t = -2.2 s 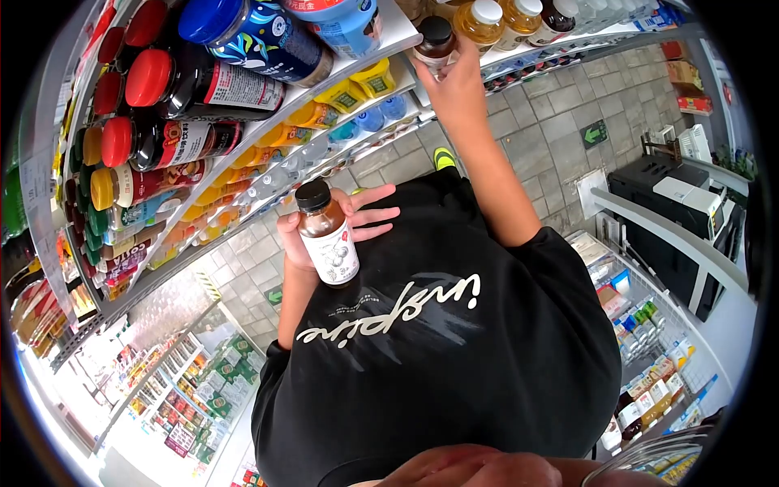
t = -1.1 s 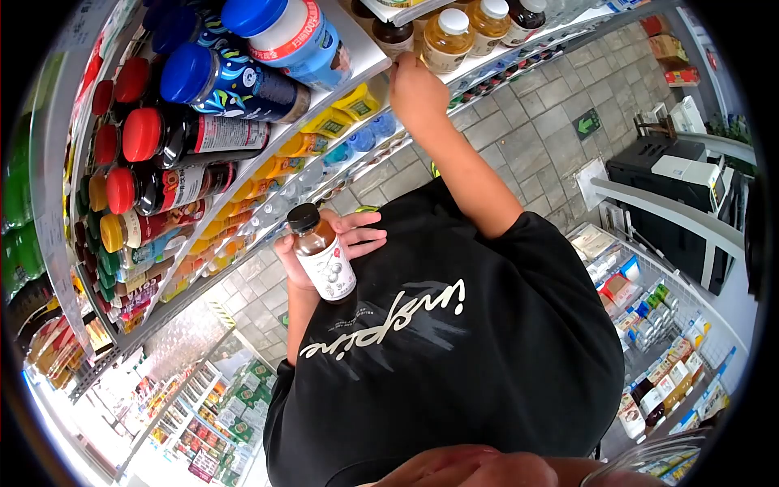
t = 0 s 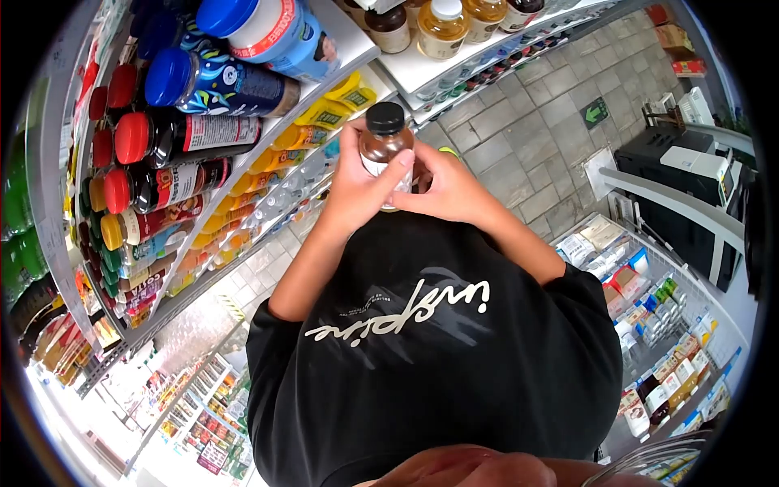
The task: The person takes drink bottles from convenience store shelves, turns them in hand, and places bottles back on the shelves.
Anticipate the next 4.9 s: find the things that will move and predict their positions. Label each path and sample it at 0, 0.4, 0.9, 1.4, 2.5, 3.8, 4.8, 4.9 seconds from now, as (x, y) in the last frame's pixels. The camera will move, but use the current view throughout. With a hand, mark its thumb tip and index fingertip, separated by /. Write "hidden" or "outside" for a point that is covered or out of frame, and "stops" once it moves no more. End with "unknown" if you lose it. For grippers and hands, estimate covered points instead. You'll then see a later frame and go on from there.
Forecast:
brown drink bottle with black cap and white label: (386, 152) (404, 130) (416, 81) (421, 51) stops
left hand: (404, 151)/(378, 122) (427, 157)/(397, 121) (436, 101)/(408, 79) (443, 65)/(413, 50) (437, 70)/(393, 43) (442, 173)/(441, 162) (462, 219)/(465, 217) (482, 212)/(485, 209)
right hand: (392, 200)/(391, 153) (411, 164)/(426, 122) (439, 146)/(458, 112) (482, 136)/(486, 114) (463, 166)/(465, 143) (496, 205)/(497, 196) (519, 255)/(517, 246) (535, 246)/(531, 239)

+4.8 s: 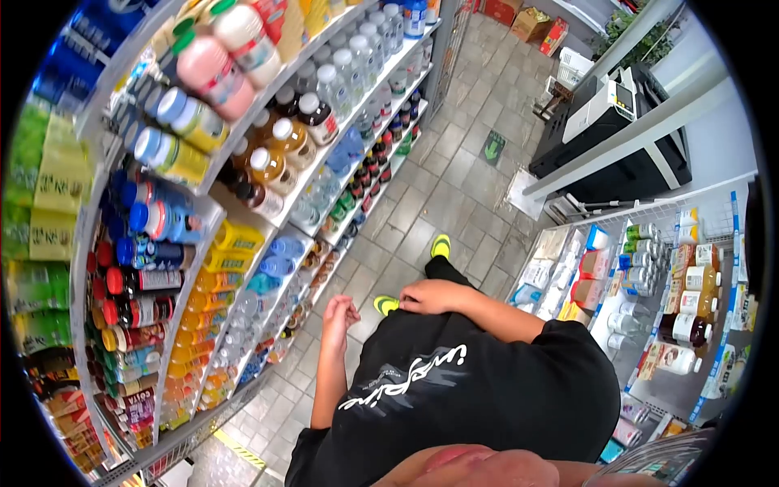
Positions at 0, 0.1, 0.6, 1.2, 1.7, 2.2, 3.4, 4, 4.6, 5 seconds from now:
left hand: (346, 302)/(350, 299) (359, 289)/(362, 286) (445, 226)/(442, 228) (452, 155)/(449, 161) (432, 107)/(430, 111) (434, 82)/(431, 85) (444, 75)/(442, 78) (443, 72)/(442, 74) (445, 71)/(444, 73) (449, 48)/(448, 50)
right hand: (403, 307)/(405, 302) (414, 293)/(415, 289) (477, 204)/(475, 205) (470, 131)/(469, 132) (458, 4)/(455, 2) outside outside outside outside outside

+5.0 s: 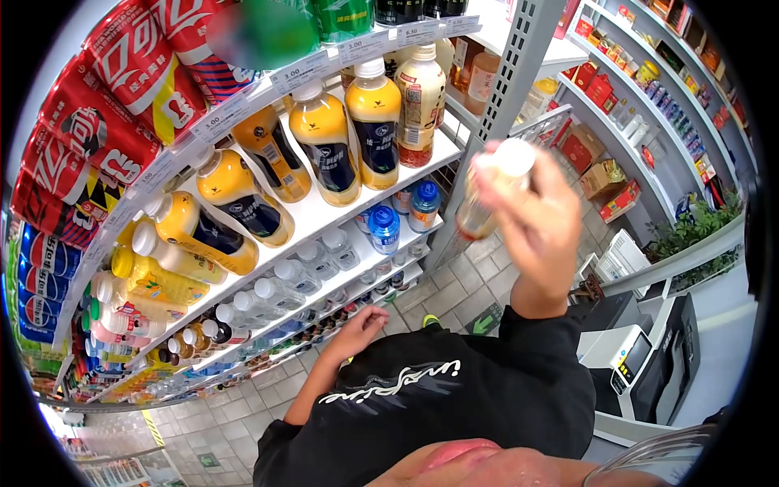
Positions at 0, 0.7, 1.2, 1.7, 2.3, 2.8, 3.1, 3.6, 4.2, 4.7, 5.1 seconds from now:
cream milk tea bottle with white cap and red base: (492, 191) (392, 302) (380, 308) (378, 307) (382, 310) (381, 311) (380, 311) (379, 309) (378, 308) (382, 308) (387, 311)
left hand: (382, 320)/(385, 316) (381, 289)/(415, 288) (359, 286)/(400, 289) (360, 286)/(401, 291) (360, 286)/(402, 293) (357, 290)/(401, 296) (355, 288)/(400, 293) (357, 288)/(399, 294) (354, 285)/(397, 290) (360, 287)/(403, 294) (365, 291)/(406, 294)
right hand: (482, 191)/(478, 161) (576, 254)/(534, 222) unknown

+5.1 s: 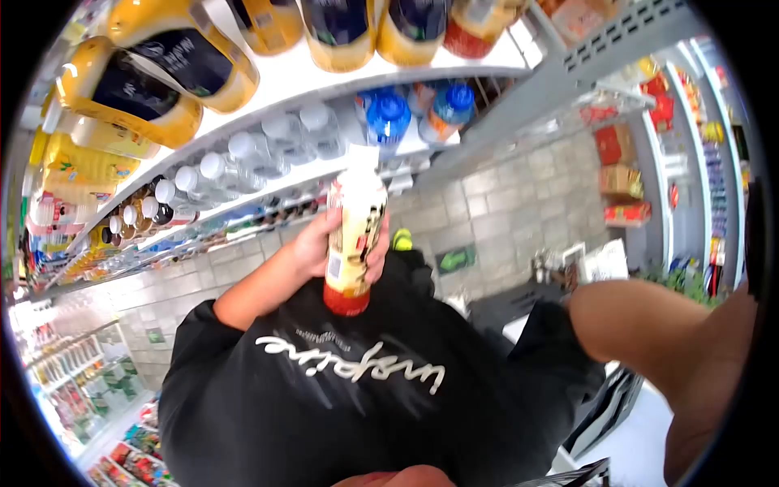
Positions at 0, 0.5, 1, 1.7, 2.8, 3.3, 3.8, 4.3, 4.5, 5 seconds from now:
cream milk tea bottle with white cap and red base: (355, 234) (356, 224) (360, 257) (362, 246) (421, 238) (350, 257) (324, 263) (328, 273) (331, 276) (335, 280)
left hand: (329, 208)/(387, 226) (350, 215)/(380, 236) (339, 231)/(391, 249) (346, 208)/(394, 236) (375, 201)/(446, 208) (302, 218)/(334, 193) (289, 218)/(317, 217) (298, 226)/(323, 228) (303, 230)/(327, 231) (301, 237)/(332, 238)

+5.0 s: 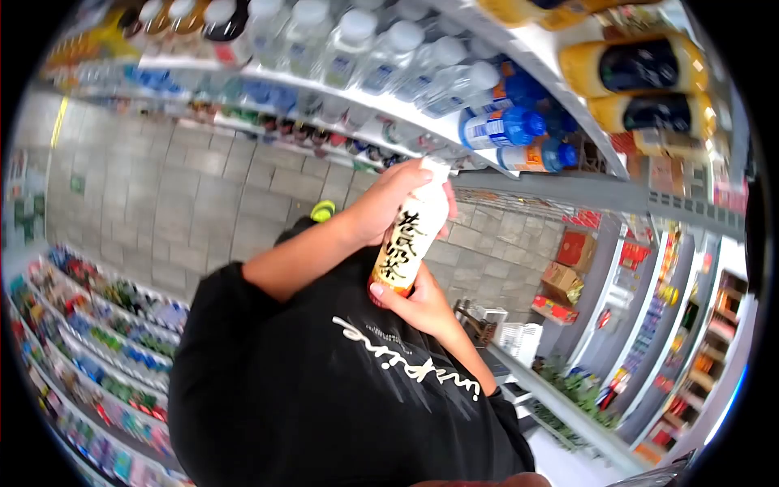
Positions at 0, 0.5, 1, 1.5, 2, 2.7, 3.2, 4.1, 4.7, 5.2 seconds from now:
cream milk tea bottle with white cap and red base: (411, 234) (424, 237) (392, 230) (344, 228) (353, 221) (422, 228) (500, 221) (437, 218) (431, 217) (426, 217)
cream milk tea bottle with white cap and red base: (663, 144) (663, 144) (663, 144) (672, 137) (681, 250) (479, 261) (520, 260) (483, 243) (480, 240) (476, 242)
left hand: (426, 171)/(446, 192) (409, 215)/(455, 209) (389, 196)/(421, 221) (328, 195)/(376, 210) (339, 196)/(382, 208) (429, 218)/(434, 234) (506, 215)/(510, 215) (444, 202)/(459, 189) unknown
right hand: (376, 287)/(385, 265) (391, 292)/(392, 267) (635, 236)/(627, 225) (673, 145)/(682, 158) (684, 226)/(694, 246) (480, 255)/(485, 246) (537, 265)/(528, 244) (507, 246)/(492, 224) (503, 243)/(488, 221) (492, 244)/(487, 219)

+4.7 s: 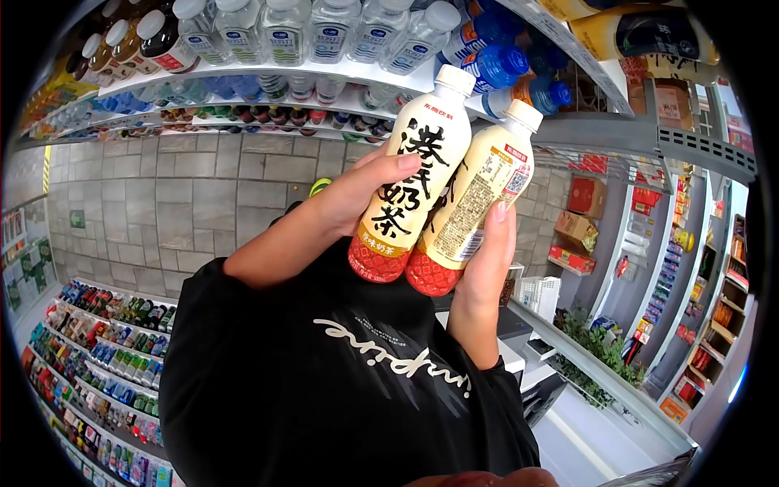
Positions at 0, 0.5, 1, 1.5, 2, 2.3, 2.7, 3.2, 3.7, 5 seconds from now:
cream milk tea bottle with white cap and red base: (410, 183) (404, 183) (400, 192) (398, 197) (395, 210) (408, 215) (457, 209) (489, 197) (501, 270) hidden
cream milk tea bottle with white cap and red base: (476, 201) (470, 205) (463, 215) (460, 220) (452, 227) (468, 229) (507, 237) (508, 225) (506, 274) hidden
right hand: (501, 202)/(480, 178) (486, 205)/(479, 175) (477, 215)/(473, 186) (470, 218)/(466, 190) (453, 219)/(463, 195) (470, 220)/(477, 217) (516, 250)/(514, 267) (579, 400)/(572, 379) (511, 288)/(503, 247) (516, 317)/(512, 280)

